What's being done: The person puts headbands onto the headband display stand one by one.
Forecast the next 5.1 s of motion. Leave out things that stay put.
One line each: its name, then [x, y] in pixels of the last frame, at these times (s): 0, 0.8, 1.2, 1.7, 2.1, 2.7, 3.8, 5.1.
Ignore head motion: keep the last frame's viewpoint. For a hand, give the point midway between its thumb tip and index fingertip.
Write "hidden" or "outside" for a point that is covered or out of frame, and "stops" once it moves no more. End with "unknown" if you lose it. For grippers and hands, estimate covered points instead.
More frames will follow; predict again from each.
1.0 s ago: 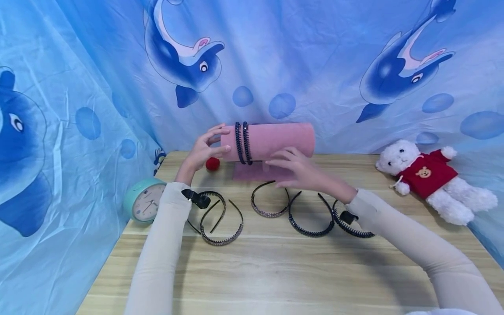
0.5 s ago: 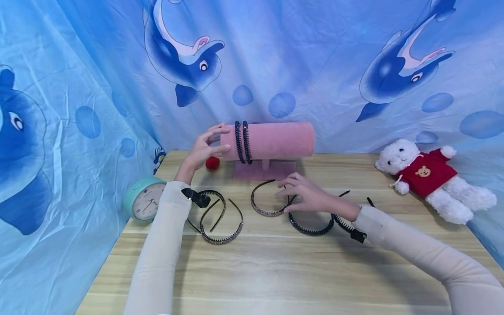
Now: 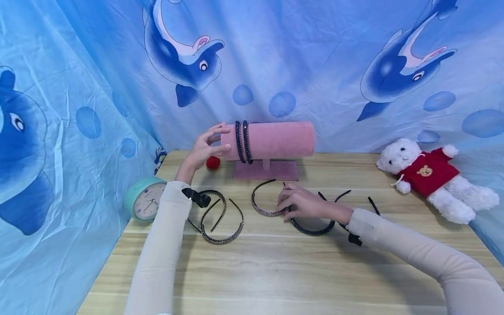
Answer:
pink rhinestone headband: [270, 214] [269, 215] [270, 211] [273, 199] [279, 183] [306, 161] [339, 137] [319, 134]
right hand: [276, 218] [273, 217] [273, 211] [279, 199] [290, 183] [317, 164] [352, 144] [318, 138]

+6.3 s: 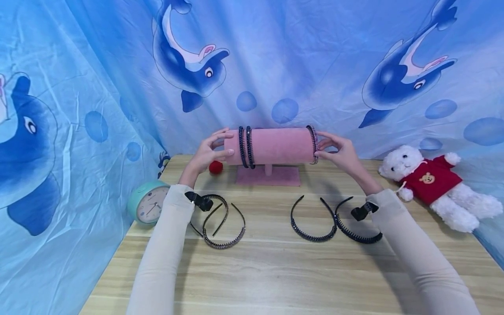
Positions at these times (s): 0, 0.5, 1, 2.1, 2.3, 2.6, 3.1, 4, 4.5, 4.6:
pink rhinestone headband: [315, 143] [317, 143] [314, 143] [294, 144] [289, 144] [282, 144] [273, 144] [261, 144] stops
right hand: [314, 143] [312, 142] [309, 142] [290, 142] [284, 143] [278, 142] [268, 141] [256, 142] stops

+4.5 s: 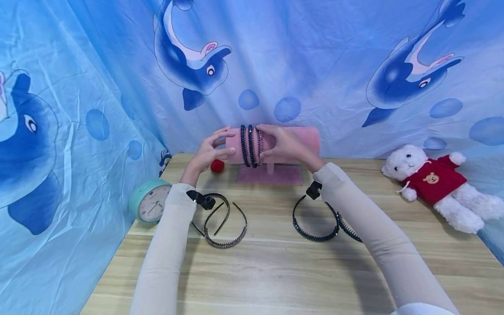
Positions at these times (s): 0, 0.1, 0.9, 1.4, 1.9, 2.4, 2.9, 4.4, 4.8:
dark blue beaded headband: [317, 239] [317, 239] [317, 239] [317, 239] [317, 239] [317, 239] [318, 238] [316, 238] [308, 226]
right hand: [255, 141] [254, 141] [254, 140] [268, 150] [288, 186] [293, 219] [294, 230] [293, 219] [301, 206]

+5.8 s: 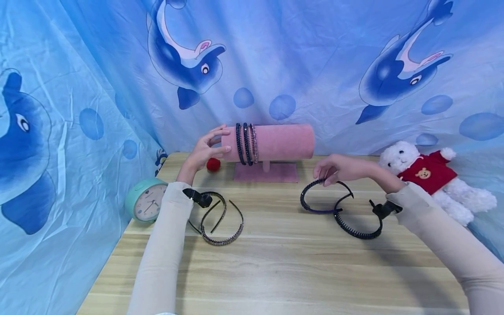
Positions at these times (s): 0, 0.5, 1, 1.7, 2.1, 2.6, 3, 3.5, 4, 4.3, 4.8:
dark blue beaded headband: [306, 189] [317, 167] [328, 156] [333, 142] [331, 137] [321, 135] [316, 135] [313, 136] [308, 140] stops
right hand: [318, 184] [331, 168] [337, 160] [334, 145] [328, 139] [317, 136] [313, 137] [310, 140] [310, 136] [308, 130] [302, 130]

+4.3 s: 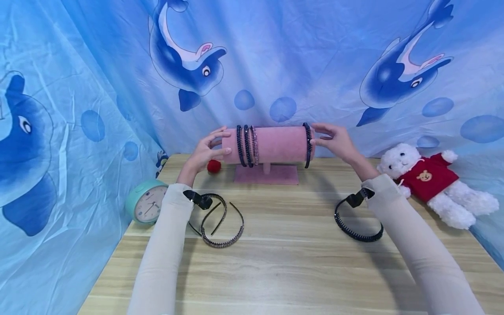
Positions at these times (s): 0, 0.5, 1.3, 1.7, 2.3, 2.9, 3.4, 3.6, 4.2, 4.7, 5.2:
dark blue beaded headband: [309, 143] [308, 143] [296, 143] [290, 143] [279, 143] [271, 143] [264, 143] stops
right hand: [308, 132] [303, 132] [290, 137] [284, 138] [272, 139] [263, 139] [256, 137] stops

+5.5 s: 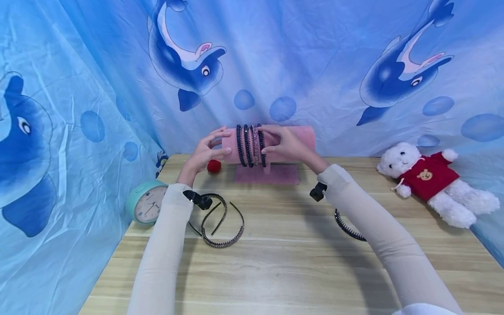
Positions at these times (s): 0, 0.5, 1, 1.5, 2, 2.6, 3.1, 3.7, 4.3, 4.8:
black toothed headband: [357, 236] [357, 236] [357, 236] [357, 236] [357, 236] [360, 236] [360, 235] [354, 237] [351, 237] [335, 231]
right hand: [256, 139] [272, 152] [295, 170] [318, 196] [336, 216] [336, 224] [337, 223] [329, 219] [327, 220] [329, 207]

